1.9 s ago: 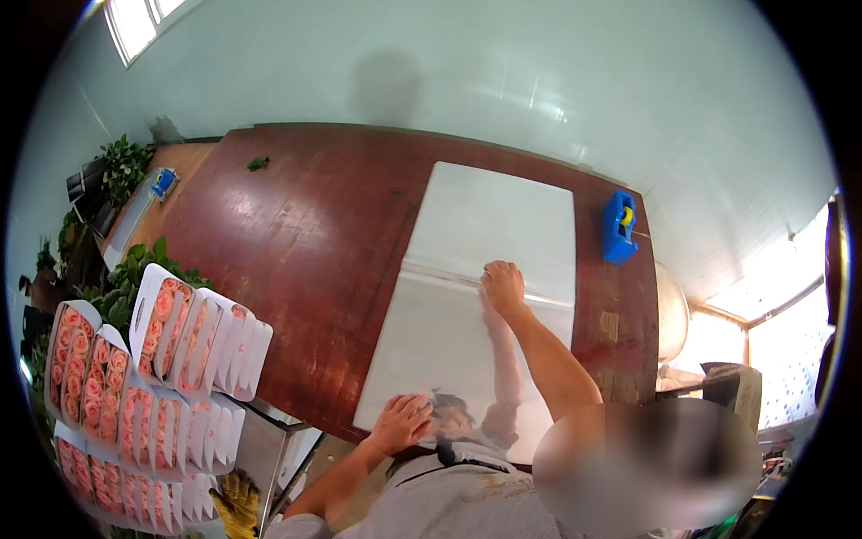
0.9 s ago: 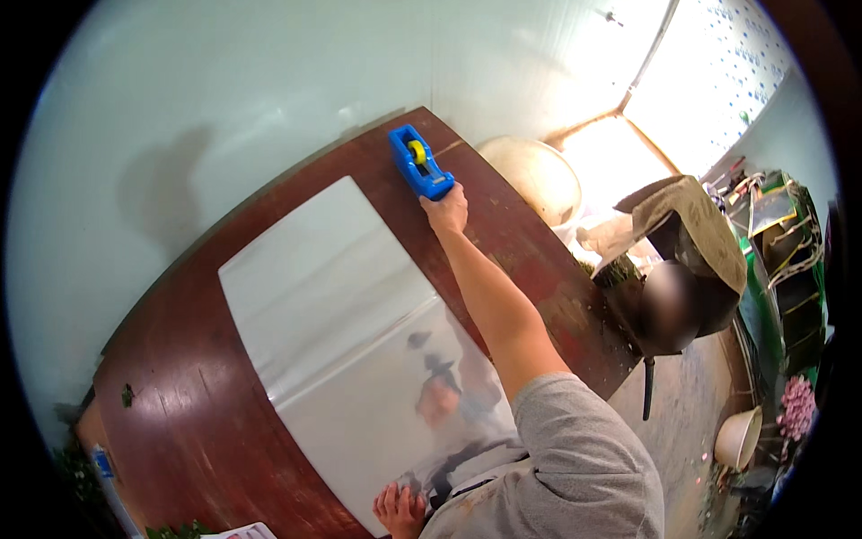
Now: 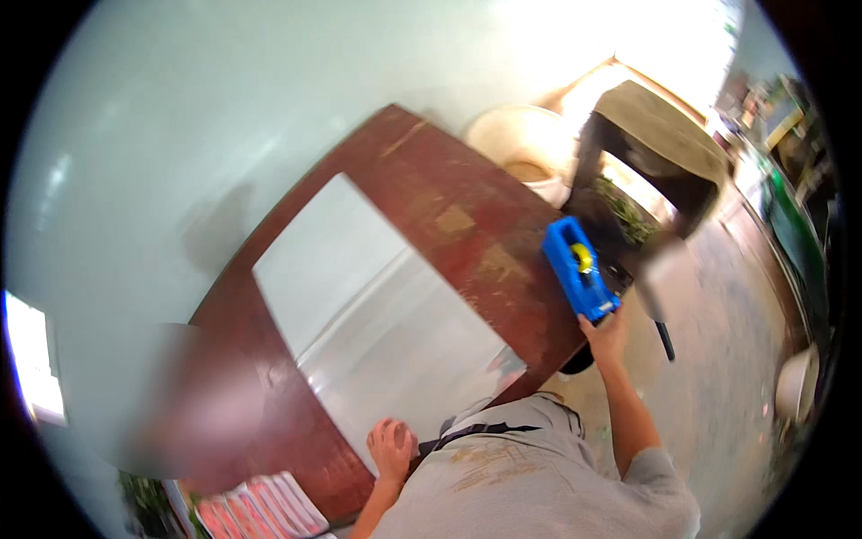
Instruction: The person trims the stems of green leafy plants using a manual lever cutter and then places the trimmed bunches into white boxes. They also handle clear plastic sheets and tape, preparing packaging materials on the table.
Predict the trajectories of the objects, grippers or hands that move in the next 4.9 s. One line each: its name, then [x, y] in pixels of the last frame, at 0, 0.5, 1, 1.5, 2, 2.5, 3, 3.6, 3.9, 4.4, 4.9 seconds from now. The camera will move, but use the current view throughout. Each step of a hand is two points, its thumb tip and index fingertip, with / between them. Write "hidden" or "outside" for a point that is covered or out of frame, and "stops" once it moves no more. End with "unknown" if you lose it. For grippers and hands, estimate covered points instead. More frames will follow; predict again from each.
blue tape dispenser with yellow roll: [580, 268] [584, 290] hidden hidden hidden hidden hidden [577, 263] stops
bunch of pink roses in white corrugated wrap: outside outside outside outside outside outside outside [134, 458] [138, 408] [344, 260] [357, 272]
left hand: [409, 434]/[399, 422] [401, 428]/[391, 422] [341, 495]/[335, 491] outside outside outside outside [122, 525]/[111, 514] [119, 384]/[82, 372] [404, 226]/[410, 208] [407, 235]/[405, 229]
right hand: [584, 317]/[614, 299] [548, 306]/[554, 286] outside outside outside outside outside [108, 481]/[83, 439] [112, 405]/[108, 373] [447, 227]/[422, 221] [437, 244]/[420, 250]

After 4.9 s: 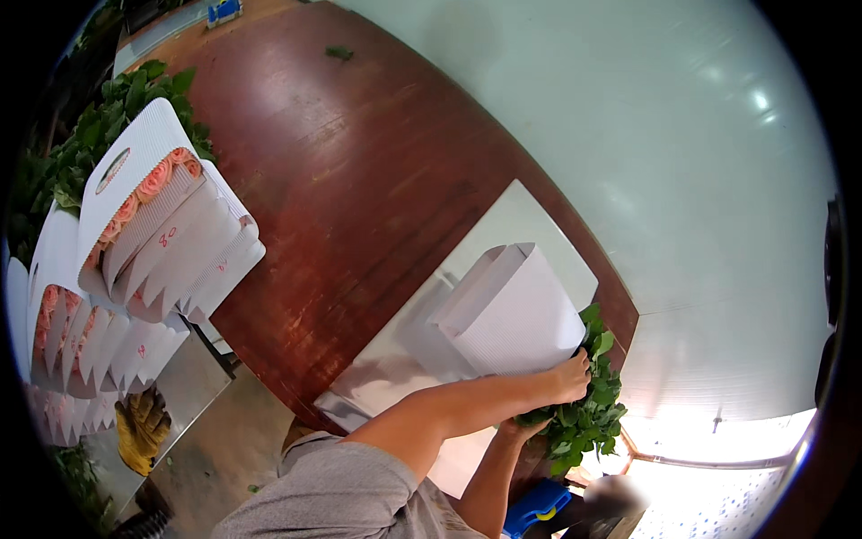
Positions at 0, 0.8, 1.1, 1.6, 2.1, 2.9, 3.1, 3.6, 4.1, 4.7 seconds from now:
clear plastic sheet: [424, 350] [424, 350] [424, 350] [424, 350] [424, 350] [424, 350] [452, 402] [462, 408] [506, 356] [507, 349]
left hand: [569, 391]/[570, 384] [571, 385]/[573, 377] [569, 382]/[569, 374] [554, 380]/[554, 379] [450, 437]/[486, 423] [365, 426]/[370, 421] [369, 424]/[373, 415] [381, 418]/[382, 412] [536, 296]/[530, 288] [490, 295]/[527, 260]
right hand: [554, 409]/[544, 388] [558, 403]/[548, 385] [558, 404]/[547, 386] [543, 398]/[533, 377] [430, 468]/[448, 457] [420, 474]/[427, 467] [427, 467]/[429, 461] [455, 469]/[457, 464] [582, 388]/[583, 383] [592, 378]/[594, 374]

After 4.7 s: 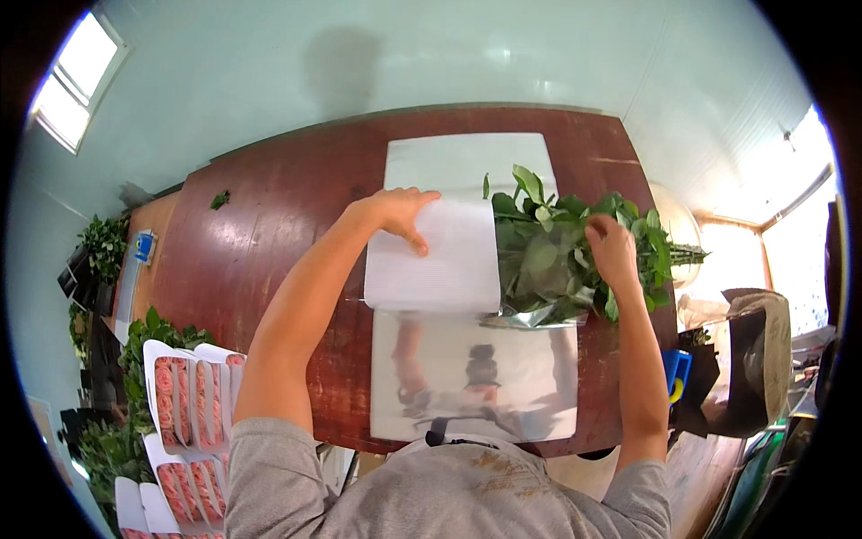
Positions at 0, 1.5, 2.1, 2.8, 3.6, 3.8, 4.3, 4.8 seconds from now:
clear plastic sheet: [485, 276] [459, 262] [457, 260] [451, 258] [486, 281] stops
strip of clear tape: hidden hidden [635, 402] [628, 412] [440, 227] [438, 223] [438, 213] [437, 232]
left hand: [416, 255]/[432, 196] [393, 236]/[421, 185] [397, 238]/[423, 188] [400, 237]/[425, 190] [417, 251]/[438, 200] stops
right hand: [586, 228]/[589, 222] [617, 417]/[637, 413] [634, 404]/[631, 408] [616, 427]/[612, 426] [438, 245]/[445, 229] [439, 237]/[446, 223] [441, 215]/[445, 212] [436, 242]/[442, 235]

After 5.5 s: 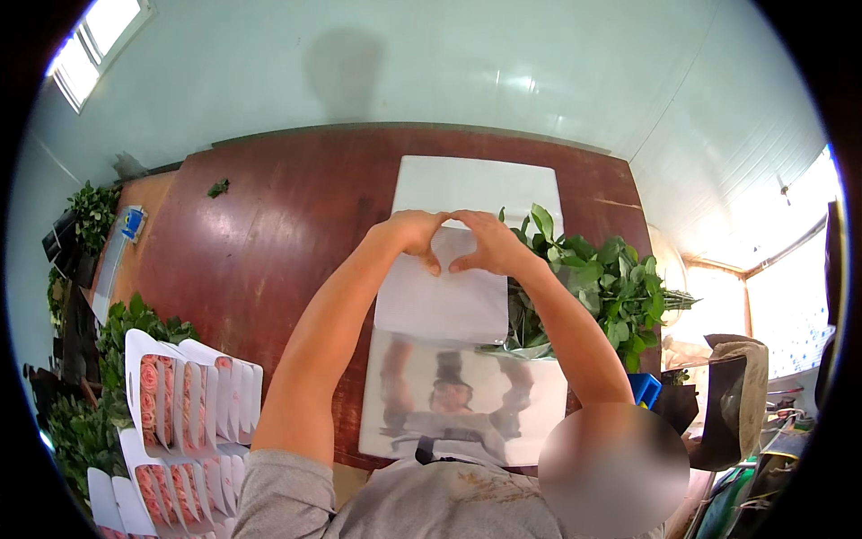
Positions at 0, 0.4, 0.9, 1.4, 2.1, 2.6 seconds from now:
bunch of pink roses in white corrugated wrap: [505, 291] [506, 290] [501, 279] [494, 277] [506, 284] [507, 294]
clear plastic sheet: [485, 305] [487, 301] [476, 291] [469, 285] [473, 238] [478, 206]
left hand: [429, 275]/[444, 218] [430, 275]/[442, 219] [406, 240]/[400, 203] [387, 275]/[396, 283] [423, 201]/[421, 195] [418, 167]/[425, 156]
right hand: [452, 264]/[456, 220] [448, 235]/[459, 217] [456, 240]/[462, 221] [474, 214]/[478, 209] [464, 251]/[472, 235] [472, 258]/[474, 237]

